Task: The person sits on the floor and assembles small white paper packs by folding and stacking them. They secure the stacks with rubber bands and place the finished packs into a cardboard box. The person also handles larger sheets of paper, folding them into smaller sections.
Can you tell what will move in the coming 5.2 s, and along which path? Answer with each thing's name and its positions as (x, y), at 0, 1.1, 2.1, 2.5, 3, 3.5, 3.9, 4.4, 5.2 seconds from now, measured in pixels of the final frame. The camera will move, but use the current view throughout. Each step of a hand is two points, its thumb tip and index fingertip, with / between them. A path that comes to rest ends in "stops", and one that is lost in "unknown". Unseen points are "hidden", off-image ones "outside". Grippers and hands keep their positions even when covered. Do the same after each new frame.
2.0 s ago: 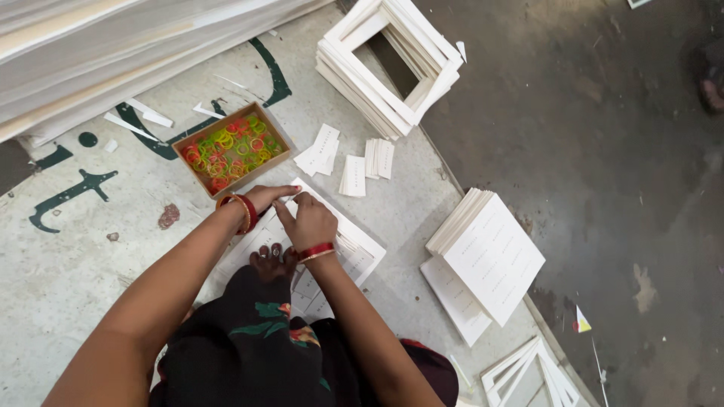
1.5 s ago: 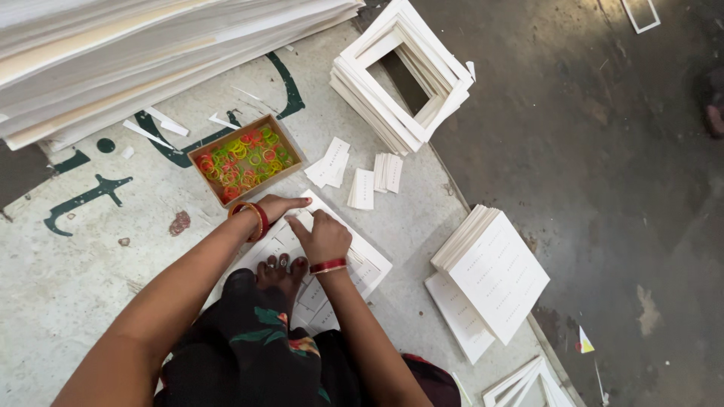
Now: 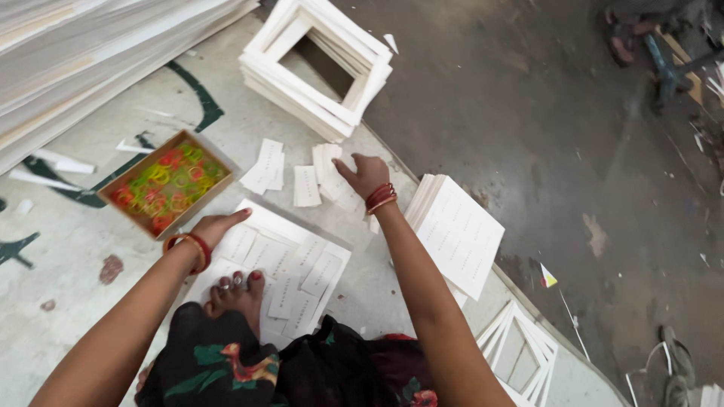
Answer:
fanned bunch of white labels: hidden (314, 271) (347, 225) (371, 220) stops
left hand: (248, 212)/(244, 223) (240, 213)/(238, 227) (243, 214)/(243, 226) (243, 228)/(241, 234) (243, 235)/(245, 238) (242, 229)/(248, 241) (241, 222)/(247, 238) (242, 202)/(249, 217) (239, 210)/(235, 217)
right hand: (331, 162)/(353, 170) (308, 223)/(311, 220) (357, 211)/(361, 209) (304, 201)/(305, 194) (229, 211)/(262, 225) (225, 217)/(255, 226) (252, 233)/(259, 238) (221, 246)/(227, 223) (223, 253)/(231, 231)

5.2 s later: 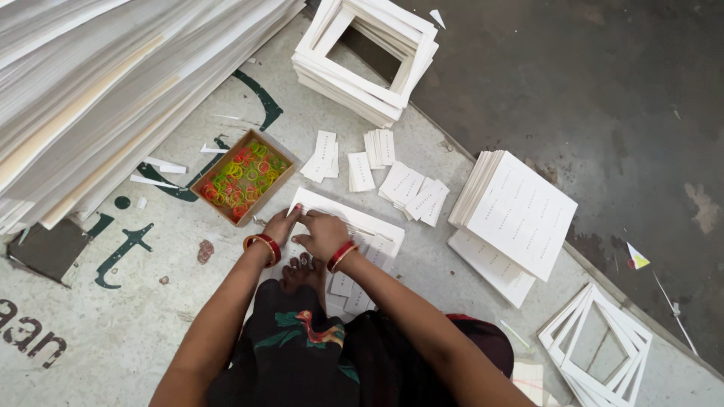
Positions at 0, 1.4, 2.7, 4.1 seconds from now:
left hand: (303, 199)/(301, 206) (300, 213)/(301, 214) (377, 291)/(385, 270) (365, 249)/(382, 250)
right hand: (293, 238)/(299, 218) (296, 229)/(315, 227) (361, 253)/(384, 262) (379, 261)/(394, 242)

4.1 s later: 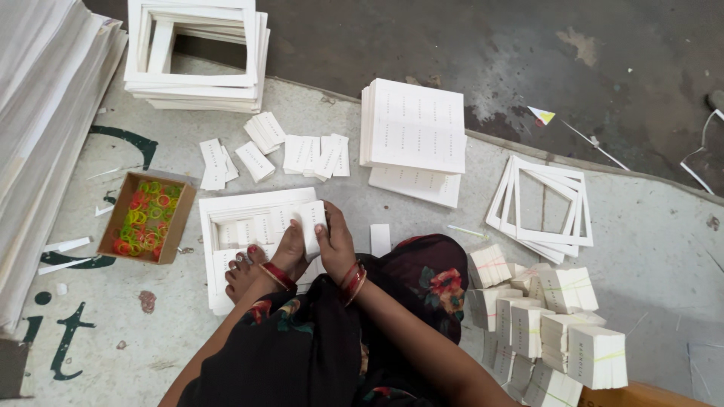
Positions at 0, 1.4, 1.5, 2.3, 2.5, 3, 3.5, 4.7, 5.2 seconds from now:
thick stack of white labels: (311, 227) (273, 232) (276, 231) (277, 228) (275, 226) (254, 259) (257, 256) (255, 218) (292, 218)
left hand: (300, 222)/(322, 216) (267, 227)/(267, 214) (272, 225)/(271, 215) (284, 228)/(276, 221) (279, 227)/(277, 216) (243, 248)/(253, 242) (248, 246)/(253, 239) (229, 218)/(237, 203) (307, 232)/(287, 202)
right hand: (315, 226)/(320, 203) (375, 245)/(392, 231) (371, 232)/(380, 225) (296, 230)/(304, 204) (290, 220)/(301, 195) (331, 158)/(360, 151) (331, 154)/(354, 138) (262, 217)/(259, 196) (306, 232)/(302, 201)

